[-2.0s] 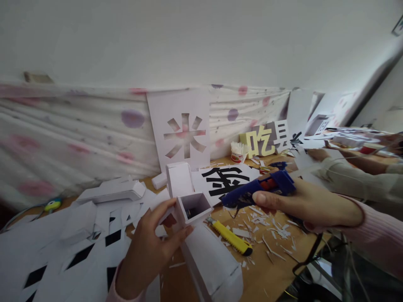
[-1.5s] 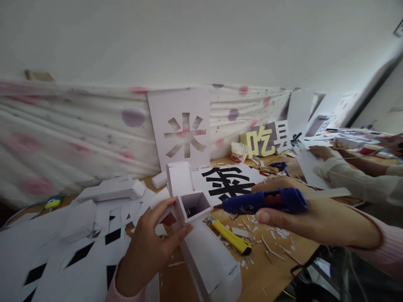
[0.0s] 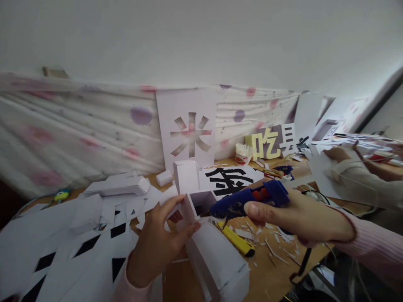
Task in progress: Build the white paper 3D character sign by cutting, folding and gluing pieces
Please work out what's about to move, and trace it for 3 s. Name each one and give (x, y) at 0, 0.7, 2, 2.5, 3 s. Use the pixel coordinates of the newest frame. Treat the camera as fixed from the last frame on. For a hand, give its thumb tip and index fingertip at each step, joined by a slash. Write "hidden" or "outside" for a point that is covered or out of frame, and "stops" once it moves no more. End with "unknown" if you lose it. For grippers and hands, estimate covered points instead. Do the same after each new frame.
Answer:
blue hot glue gun: (252, 199) (258, 196) hidden hidden (270, 194)
right hand: (232, 210)/(251, 226) (241, 203)/(262, 222) unknown

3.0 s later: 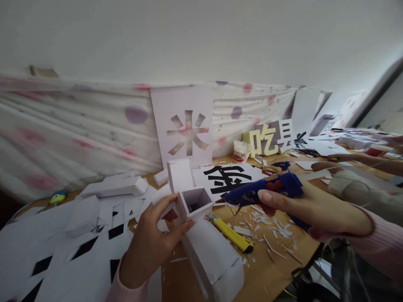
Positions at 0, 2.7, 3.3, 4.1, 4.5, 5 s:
blue hot glue gun: (264, 190) (230, 188) (235, 192) (241, 204) (253, 252) (231, 270)
right hand: (249, 190)/(269, 212) (205, 198)/(232, 211) (216, 200)/(246, 213) (219, 219)/(243, 234) (223, 276)/(251, 247) (240, 254)/(241, 257)

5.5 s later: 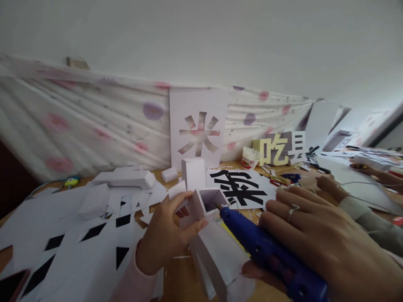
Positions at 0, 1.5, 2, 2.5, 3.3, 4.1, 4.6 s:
blue hot glue gun: (272, 253) (250, 213) (258, 214) stops
large white paper 3D character: (210, 229) (205, 227) (205, 223) (206, 219) (199, 202) (202, 205) (202, 206)
small white paper box segment: (95, 200) (95, 200) (95, 200) (95, 200) (123, 203) (154, 207) (161, 207)
right hand: (244, 255)/(268, 245) (243, 215)/(242, 213) unknown

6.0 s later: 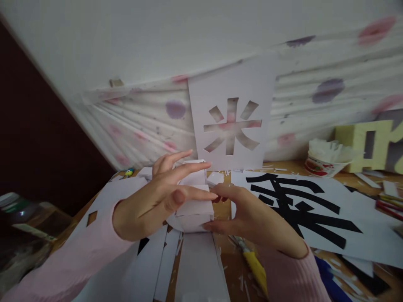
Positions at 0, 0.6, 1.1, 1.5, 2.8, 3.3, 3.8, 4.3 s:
large white paper 3D character: (198, 232) (198, 231) (197, 229) (208, 233) (189, 233) (170, 239) (160, 245) (156, 247)
small white paper box segment: (194, 202) (182, 207) (188, 203) (205, 202) (193, 201) (166, 211) (150, 222) (146, 225)
left hand: (189, 198)/(217, 199) (169, 231)/(193, 206) (175, 201)/(196, 188) (187, 213)/(195, 177) (170, 147)/(184, 142) (182, 171)/(183, 165) (176, 169)/(179, 167) (175, 168)/(176, 170)
right hand: (205, 228)/(206, 206) (205, 231)/(210, 210) (208, 221)/(209, 207) (211, 217)/(201, 209) (191, 224)/(194, 210) (175, 235)/(181, 221) (167, 242)/(172, 225) (167, 237)/(167, 225)

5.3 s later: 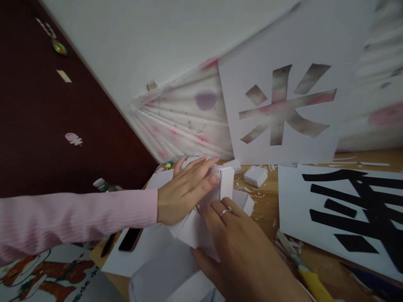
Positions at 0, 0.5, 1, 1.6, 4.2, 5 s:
large white paper 3D character: (190, 246) (191, 241) (198, 243) (205, 249) (221, 243) (233, 249)
small white paper box segment: (186, 218) (185, 213) (185, 216) (189, 224) (205, 208) (226, 200)
left hand: (215, 174)/(219, 162) (212, 171)/(222, 167) (220, 180)/(225, 168) (238, 198)/(236, 172) (173, 81)/(216, 105) (208, 174)/(194, 205)
right hand: (201, 240)/(199, 226) (200, 240)/(198, 226) (224, 220)/(225, 220) (238, 202)/(248, 221) (218, 228)/(222, 200) (241, 217)/(230, 208)

